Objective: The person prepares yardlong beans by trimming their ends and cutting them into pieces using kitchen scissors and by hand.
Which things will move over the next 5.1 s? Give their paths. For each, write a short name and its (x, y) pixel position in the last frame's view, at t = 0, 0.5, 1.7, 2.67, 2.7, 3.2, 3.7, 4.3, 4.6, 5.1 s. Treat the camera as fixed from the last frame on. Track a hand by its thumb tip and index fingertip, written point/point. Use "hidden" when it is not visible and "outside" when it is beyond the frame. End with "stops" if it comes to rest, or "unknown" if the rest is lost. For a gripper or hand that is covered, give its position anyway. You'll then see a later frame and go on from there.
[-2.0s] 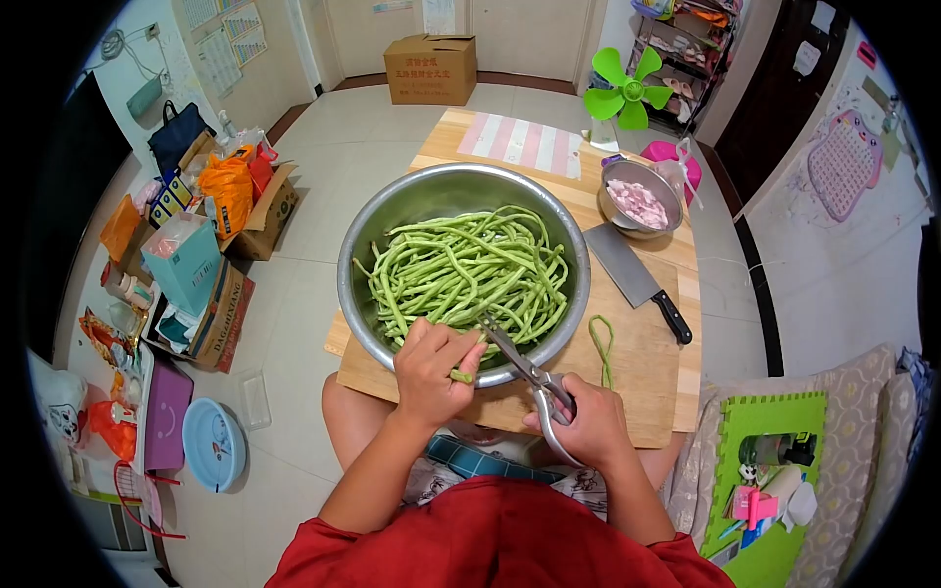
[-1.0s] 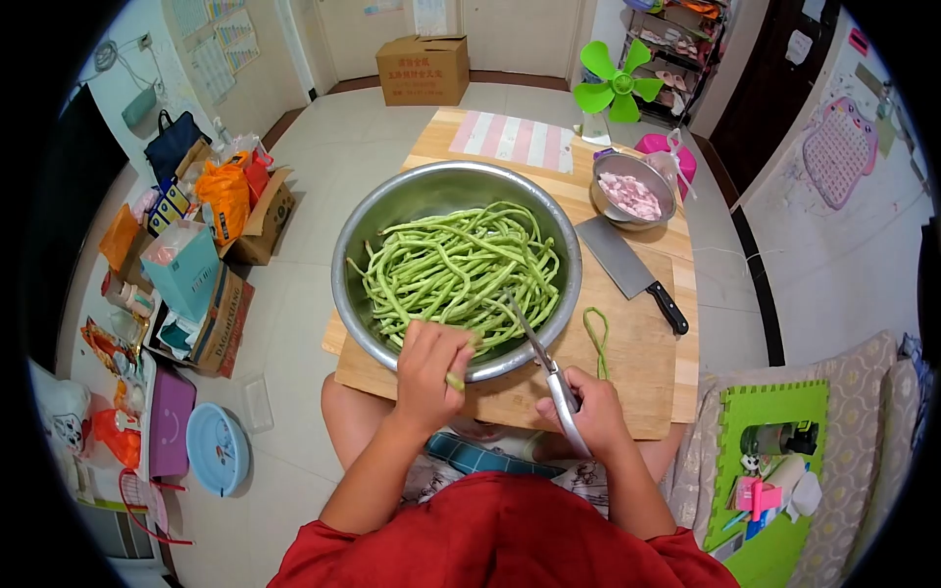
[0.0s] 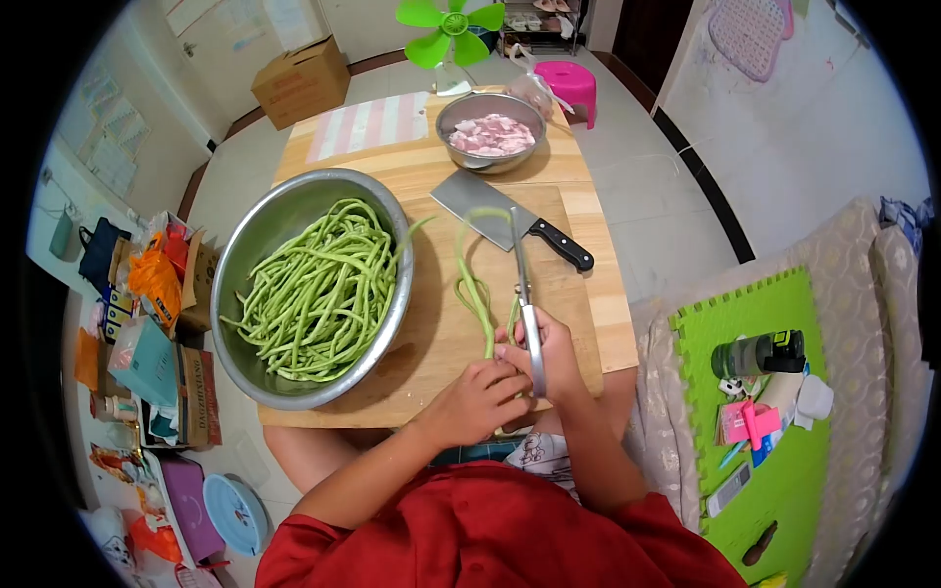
steel kitchen scissors: (525, 301) (536, 284) (558, 218) (501, 232) (506, 238) (428, 302) (401, 304) (335, 259) (292, 289) (311, 339)
black-handled cleaver: (504, 218) (504, 218) (504, 218) (423, 168) (423, 170) (411, 174) stops
yardlong bean: hidden hidden hidden hidden hidden hidden hidden (286, 400) (309, 424) (296, 421)
left hand: (510, 414)/(530, 403) (520, 394)/(535, 366) (506, 374)/(532, 347) (511, 368)/(532, 339) (512, 369)/(533, 338) (439, 401)/(453, 369) (354, 296)/(349, 279) (235, 407)/(237, 396) (266, 343)/(280, 341) (250, 313)/(263, 312)
right hand: (497, 346)/(516, 334) (538, 315)/(556, 315) (562, 243)/(576, 236) (501, 257)/(522, 254) (505, 267)/(526, 265) (415, 333)/(441, 336) (387, 340)/(410, 341) (315, 304)/(333, 294) (281, 350)/(299, 327) (300, 378)/(307, 359)

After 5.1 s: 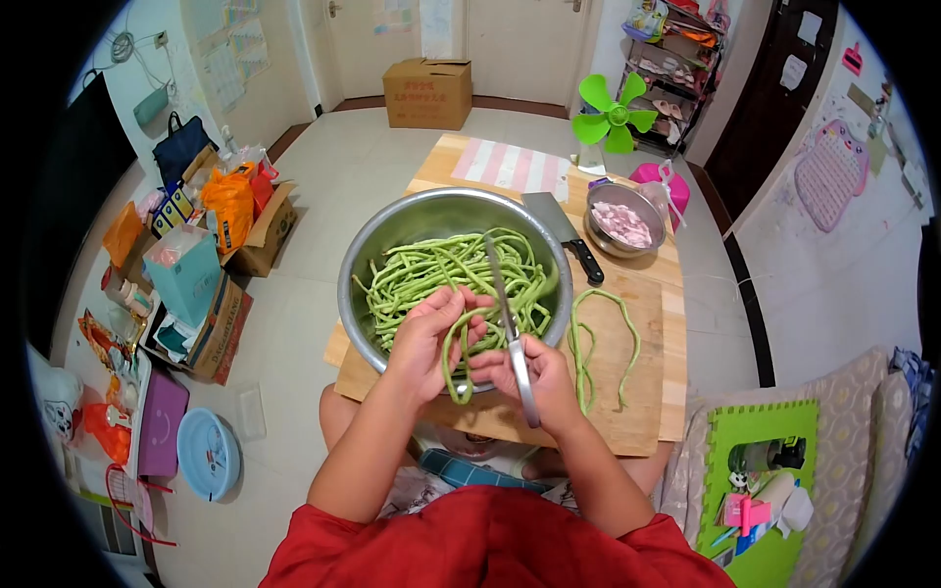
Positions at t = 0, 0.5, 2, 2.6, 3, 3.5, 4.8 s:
steel kitchen scissors: (512, 335) (546, 308) (519, 377) (515, 378) (524, 374) (522, 378) (584, 379)
yardlong bean: (460, 400) (489, 423) (420, 454) (419, 456) (416, 457) (422, 458) (525, 382)
left hand: (455, 291)/(469, 295) (475, 344)/(483, 333) (460, 338)/(458, 342) (465, 343)/(461, 345) (468, 344)/(464, 347) (470, 348)/(470, 352) (555, 381)/(555, 378)
right hand: (488, 364)/(493, 350) (502, 339)/(522, 332) (515, 418)/(543, 398) (502, 420)/(542, 404) (514, 416)/(540, 401) (509, 418)/(544, 405) (567, 409)/(588, 408)

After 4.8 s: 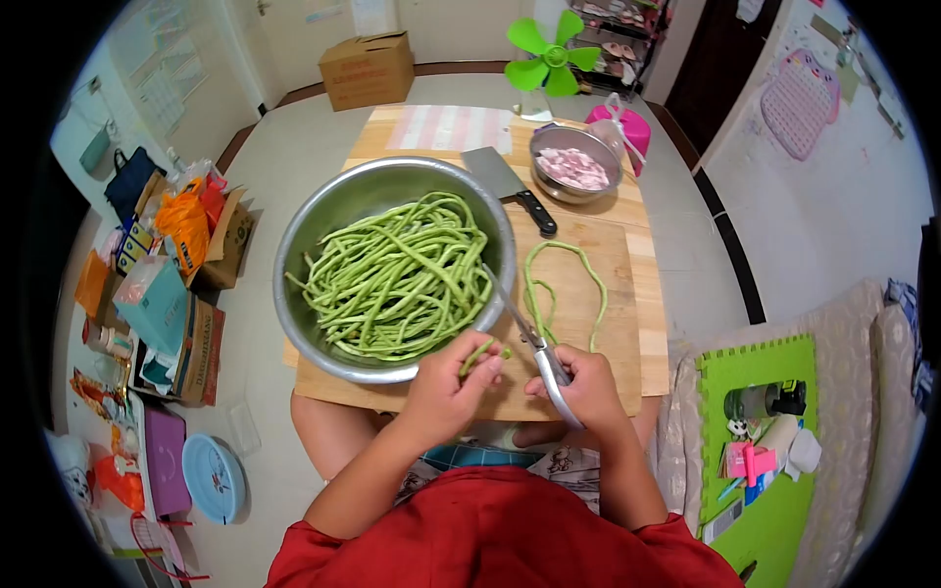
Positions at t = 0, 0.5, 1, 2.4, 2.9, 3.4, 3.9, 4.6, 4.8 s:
steel kitchen scissors: (538, 345) (629, 318) (538, 326) (463, 285) (418, 272) (450, 298) (456, 245) (410, 291) (409, 290)
yardlong bean: (475, 357) (570, 287) (562, 286) stops
yardlong bean: hidden hidden hidden (424, 405) (391, 404) (389, 410) (377, 417) (393, 442) (391, 434)
left hand: (496, 356)/(497, 351) (590, 344)/(613, 322) (524, 369)/(533, 353) (391, 357)/(398, 347) (388, 255)/(424, 258) (378, 298)/(387, 274) (398, 325)/(405, 291) (378, 309)/(395, 303) (366, 302)/(386, 291)
right hand: (522, 382)/(548, 377) (608, 349)/(623, 356) (520, 361)/(542, 362) (428, 332)/(444, 326) (398, 352)/(412, 331) (429, 339)/(442, 330) (424, 280)/(438, 281) (387, 342)/(394, 311) (386, 338)/(400, 323)

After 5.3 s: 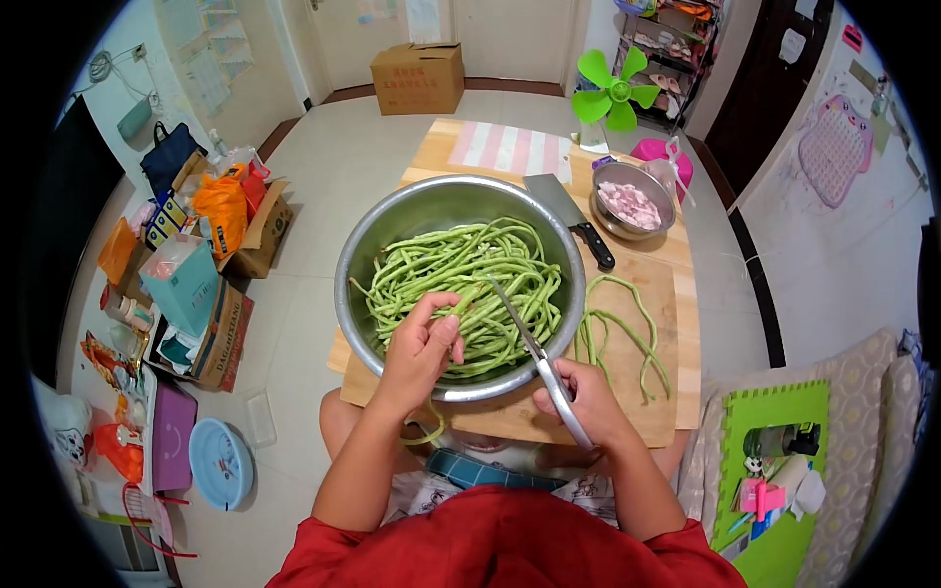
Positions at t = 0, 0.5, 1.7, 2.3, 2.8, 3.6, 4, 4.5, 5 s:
steel kitchen scissors: (540, 360) (529, 366) (528, 381) (522, 382) (530, 381) (533, 404) (539, 397) (555, 389) (543, 391)
yardlong bean: (423, 440) (427, 447) (439, 459) (438, 461) (440, 466) (465, 468) (482, 460) (445, 342) (468, 353)
left hand: (455, 312)/(463, 305) (460, 321)/(468, 316) (451, 322)/(458, 320) (454, 324)/(459, 323) (456, 324)/(466, 319) (437, 310)/(443, 291) (432, 296)/(443, 279) (415, 282)/(417, 271) (372, 261)/(369, 251)
right hand: (528, 392)/(541, 388) (520, 395)/(534, 398) (527, 405)/(533, 422) (519, 406)/(529, 425) (525, 407)/(544, 433) (529, 431)/(535, 447) (533, 425)/(540, 444) (550, 415)/(553, 438) (541, 416)/(550, 442)

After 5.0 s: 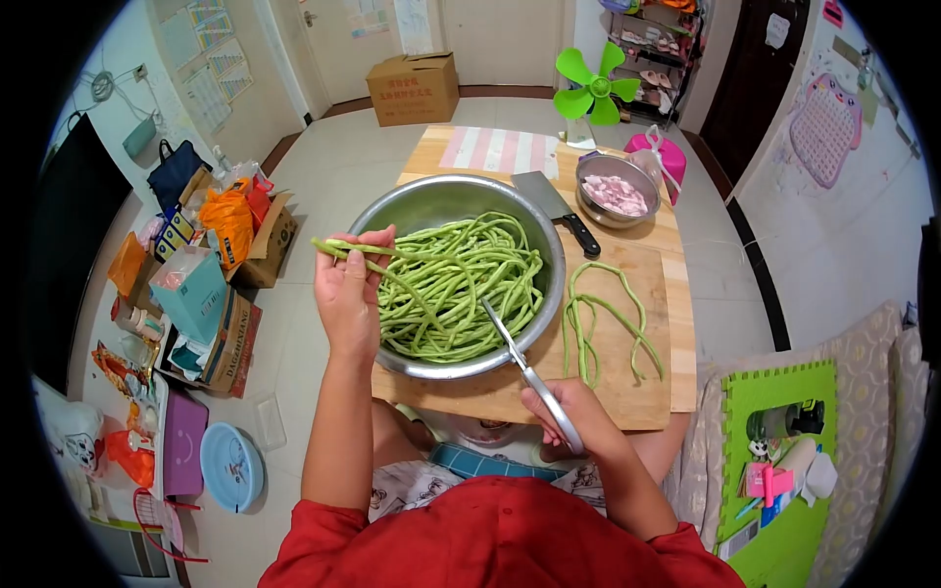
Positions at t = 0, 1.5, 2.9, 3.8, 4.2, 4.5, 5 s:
steel kitchen scissors: (522, 365) (513, 371) (518, 373) (607, 353) (659, 343) (669, 336) (643, 330)
yardlong bean: (445, 325) (442, 318) (465, 310) (544, 323) (645, 351) (701, 330) (634, 340)
left hand: (357, 244)/(355, 236) (446, 317)/(450, 313) (467, 322)/(472, 313) (561, 382)/(584, 367) (636, 336)/(648, 321) (695, 272)/(691, 259) (620, 274)/(617, 272)
right hand: (520, 387)/(534, 417) (511, 397)/(523, 408) (517, 395)/(527, 416) (586, 388)/(580, 378) (631, 372)/(629, 351) (642, 370)/(648, 333) (623, 357)/(625, 345)

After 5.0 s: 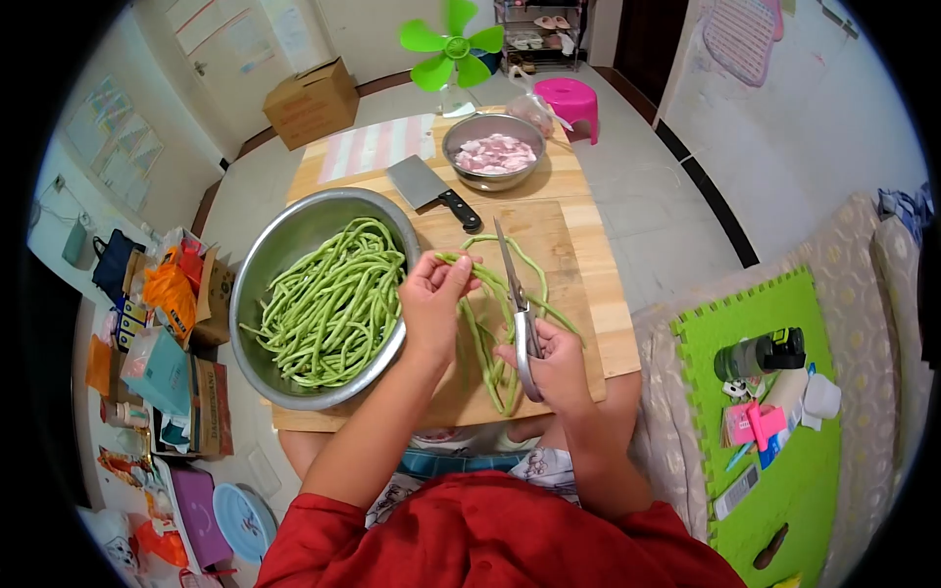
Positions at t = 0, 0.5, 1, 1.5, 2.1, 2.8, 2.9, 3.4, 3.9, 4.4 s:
steel kitchen scissors: (520, 306) (537, 281) (524, 289) (510, 296) (534, 282) (541, 277) (532, 281) (522, 286) (544, 280) (471, 357)
long thick yardlong bean: (487, 238) (487, 238) (487, 238) (487, 238) (487, 238) (452, 251) stops
yardlong bean: (556, 313) (556, 313) (556, 313) (556, 313) (556, 313) (556, 313) (447, 295) (380, 277) (381, 276) (367, 280)
yardlong bean: (504, 323) (502, 348) (511, 362) (499, 354) (499, 324) (510, 323) (508, 327) (504, 332) (510, 337) (510, 337)
left hand: (463, 254)/(463, 251) (459, 292)/(432, 250) (458, 368)/(457, 330) (454, 426)/(498, 382) (444, 340)/(424, 318) (433, 312)/(427, 308) (432, 306)/(434, 307) (370, 285)/(377, 282) (364, 291)/(364, 286) (355, 297)/(356, 293)
right hand: (500, 345)/(506, 327) (527, 312)/(527, 302) (522, 314)/(529, 312) (513, 321)/(525, 319) (517, 316)/(517, 305) (523, 306)/(529, 300) (519, 313)/(523, 305) (521, 312)/(523, 305) (533, 310)/(532, 323) (488, 357)/(476, 402)

